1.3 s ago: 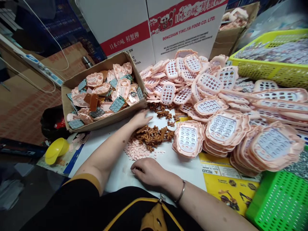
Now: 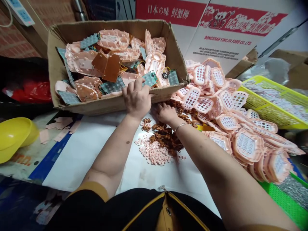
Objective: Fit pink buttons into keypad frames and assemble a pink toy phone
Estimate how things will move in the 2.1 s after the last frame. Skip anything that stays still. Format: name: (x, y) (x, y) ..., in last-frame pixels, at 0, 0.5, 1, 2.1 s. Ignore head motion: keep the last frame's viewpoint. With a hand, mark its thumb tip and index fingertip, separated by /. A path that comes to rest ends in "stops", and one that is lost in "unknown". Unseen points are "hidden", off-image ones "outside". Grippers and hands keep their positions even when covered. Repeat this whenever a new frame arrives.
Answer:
bunch of small brown plastic buttons: (165, 132) (167, 134) (162, 137) (168, 138)
left hand: (151, 94)/(149, 92) (151, 95)/(149, 89) (151, 89)/(144, 86) (150, 93)/(147, 89)
right hand: (153, 111)/(157, 107) (166, 121)/(169, 122) (149, 105)/(150, 100) (162, 127)/(162, 130)

